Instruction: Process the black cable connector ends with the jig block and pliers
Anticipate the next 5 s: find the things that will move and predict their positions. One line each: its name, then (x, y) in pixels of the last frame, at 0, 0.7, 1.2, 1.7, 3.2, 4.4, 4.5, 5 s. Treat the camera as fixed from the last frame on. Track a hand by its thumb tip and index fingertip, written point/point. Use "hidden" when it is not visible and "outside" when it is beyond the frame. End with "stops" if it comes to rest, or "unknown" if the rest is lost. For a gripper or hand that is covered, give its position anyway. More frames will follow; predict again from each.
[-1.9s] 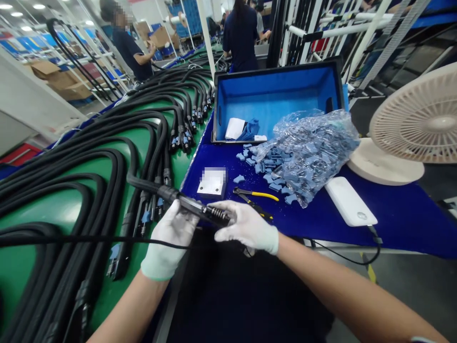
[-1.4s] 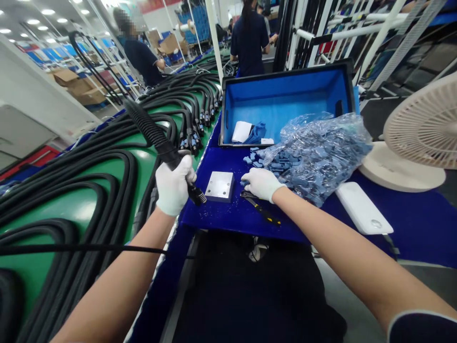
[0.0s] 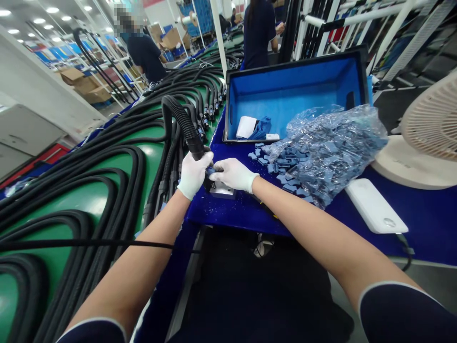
black corrugated hose with connector: (195, 146) (124, 234) (117, 268) hidden hidden hidden hidden hidden
black corrugated hose with connector: hidden hidden (45, 247) (130, 204) (166, 209) (173, 202) (170, 200) (183, 215)
yellow-handled pliers: (266, 207) (266, 207) (266, 207) (266, 207) (238, 200) (247, 198) (257, 192) (267, 205)
small blue plastic clip: (211, 171) (115, 270) (110, 319) hidden hidden hidden hidden hidden
left hand: (213, 154)/(210, 151) (128, 236)/(126, 239) (63, 251)/(67, 242) (178, 230)/(178, 217) (225, 199)/(229, 193) (237, 181)/(234, 168) (236, 179)/(232, 166) (248, 206)/(258, 202)
right hand: (213, 177)/(219, 180) (214, 182)/(213, 183) (195, 208)/(190, 202) (210, 254)/(196, 237) (252, 221)/(233, 205) (263, 211)/(252, 209) (261, 213)/(257, 193) (264, 216)/(263, 196)

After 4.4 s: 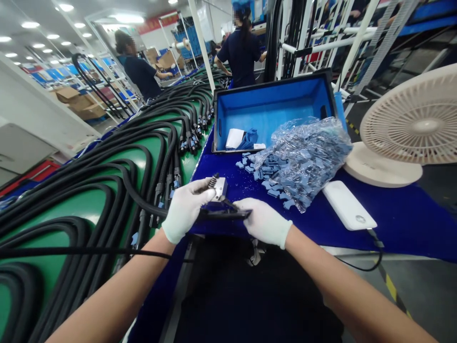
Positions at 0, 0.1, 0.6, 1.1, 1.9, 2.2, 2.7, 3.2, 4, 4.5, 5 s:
black corrugated hose with connector: (156, 211) (153, 208) (164, 221) (161, 242) (153, 173) (170, 157) (180, 156) (171, 157) (115, 270) (115, 270) hidden
black corrugated hose with connector: hidden hidden hidden hidden hidden hidden hidden hidden (74, 287) (38, 240) (127, 213)
yellow-handled pliers: (232, 206) (241, 199) (252, 211) stops
small blue plastic clip: hidden hidden hidden hidden (241, 167) (236, 168) (204, 179) (187, 183) (116, 310) (116, 310) hidden
left hand: (215, 189)/(215, 178) (215, 187)/(214, 175) (228, 211)/(238, 207) (233, 222)/(238, 200) (179, 174)/(179, 172) (191, 161)/(191, 158) (199, 164)/(199, 161) (184, 164)/(185, 164) (104, 279)/(98, 275) (69, 238)/(65, 230) (154, 223)/(139, 211)
right hand: (244, 216)/(234, 215) (241, 218)/(238, 199) (241, 219)/(242, 202) (236, 231)/(236, 212) (244, 172)/(246, 172) (242, 178)/(242, 172) (209, 185)/(208, 186) (194, 189)/(204, 189) (201, 194)/(202, 194) (147, 270)/(137, 235) (196, 239)/(186, 227)

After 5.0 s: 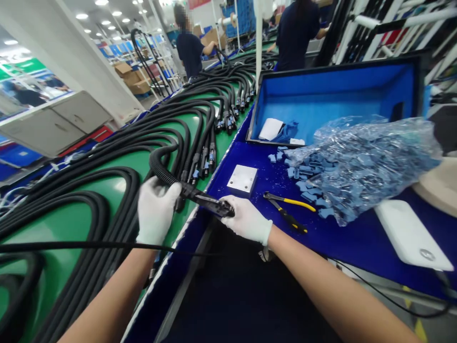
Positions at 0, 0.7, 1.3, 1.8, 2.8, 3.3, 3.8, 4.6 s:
black corrugated hose with connector: (170, 180) (185, 194) (189, 185) (193, 188) (201, 192) (196, 194) (192, 166) (223, 137)
yellow-handled pliers: (286, 208) (280, 204) (262, 206) (265, 205) (322, 203) stops
left hand: (192, 195)/(180, 181) (239, 190)/(237, 185) (244, 190)/(242, 183) (256, 181)/(259, 174) (266, 206)/(275, 202) (258, 212)/(268, 177) (217, 171)/(218, 170) (237, 145)/(233, 146)
right hand: (225, 220)/(217, 207) (283, 213)/(282, 213) (255, 218)/(251, 211) (257, 215)/(255, 203) (268, 218)/(270, 192) (266, 220)/(263, 197) (260, 192)/(257, 187) (256, 160)/(251, 158)

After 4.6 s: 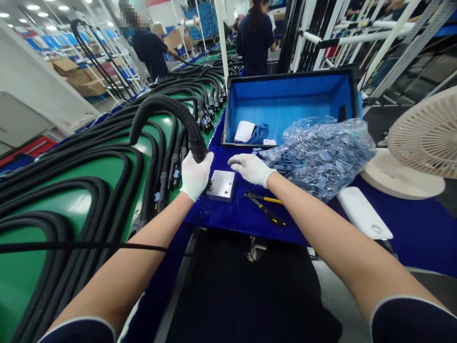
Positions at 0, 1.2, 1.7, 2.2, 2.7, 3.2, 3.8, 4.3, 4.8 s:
black corrugated hose with connector: (197, 145) (145, 218) (145, 218) hidden hidden hidden hidden hidden hidden
black corrugated hose with connector: hidden (95, 232) (113, 225) (135, 217) (153, 217) (157, 206) (161, 206) (177, 200) (165, 194)
yellow-handled pliers: (263, 204) (263, 204) (263, 204) (263, 204) (259, 201) (236, 208) (234, 207) (243, 209) (257, 195)
small blue plastic clip: (231, 163) (142, 259) (142, 259) hidden hidden hidden hidden hidden hidden
left hand: (212, 153)/(209, 154) (109, 231)/(107, 226) unknown
right hand: (233, 166)/(229, 164) (210, 183)/(211, 183) (205, 192)/(202, 190) (193, 260)/(180, 243) (265, 213)/(268, 213) (243, 227)/(227, 219) (242, 224)/(241, 223) (244, 215)/(246, 215) (257, 218)/(256, 191)

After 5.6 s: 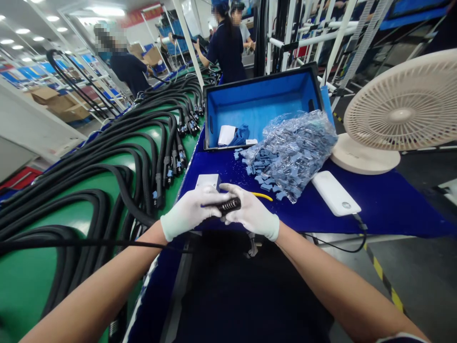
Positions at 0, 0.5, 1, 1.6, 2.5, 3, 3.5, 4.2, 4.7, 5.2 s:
black corrugated hose with connector: (149, 221) (167, 204) (153, 154) (173, 153) (121, 258) (121, 258) hidden hidden hidden hidden
black corrugated hose with connector: hidden hidden hidden hidden hidden outside (75, 220) (104, 206) (105, 221) (129, 232)
yellow-handled pliers: (260, 196) (260, 196) (260, 196) (260, 196) (260, 196) (260, 196) (260, 196) (260, 196) (260, 196) (238, 198)
small blue plastic clip: hidden hidden (238, 162) (198, 177) (88, 305) (88, 305) hidden hidden hidden hidden
left hand: (221, 212)/(230, 194) (193, 203)/(199, 204) (178, 157)/(176, 154) (192, 162)/(191, 159) (97, 264)/(98, 260) (24, 313)/(16, 318) unknown
right hand: (228, 221)/(218, 188) (219, 224)/(214, 205) (244, 173)/(243, 173) (201, 182)/(200, 182) (195, 187)/(196, 188) (187, 198)/(186, 195) (165, 256)/(153, 231) (185, 236)/(175, 224) (202, 231)/(191, 226) (247, 207)/(247, 208)

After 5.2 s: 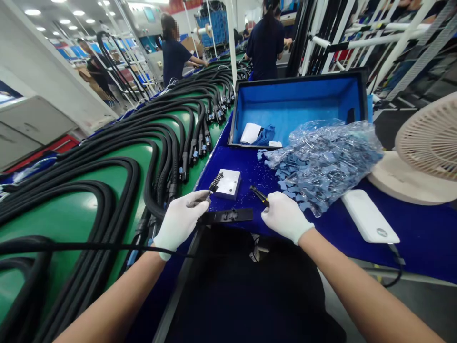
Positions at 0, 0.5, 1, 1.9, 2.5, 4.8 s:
black corrugated hose with connector: (157, 212) (155, 198) (160, 200) (168, 199) (173, 194) hidden
yellow-handled pliers: (263, 199) (239, 194) (230, 197) (244, 206) hidden (264, 203)
left hand: (211, 200)/(211, 191) (209, 190)/(208, 184) (215, 190)/(218, 185) (233, 179)/(236, 174) (234, 173)/(236, 172) unknown
right hand: (268, 210)/(269, 211) (251, 212)/(229, 200) (242, 213)/(223, 199) (244, 209)/(237, 199) unknown

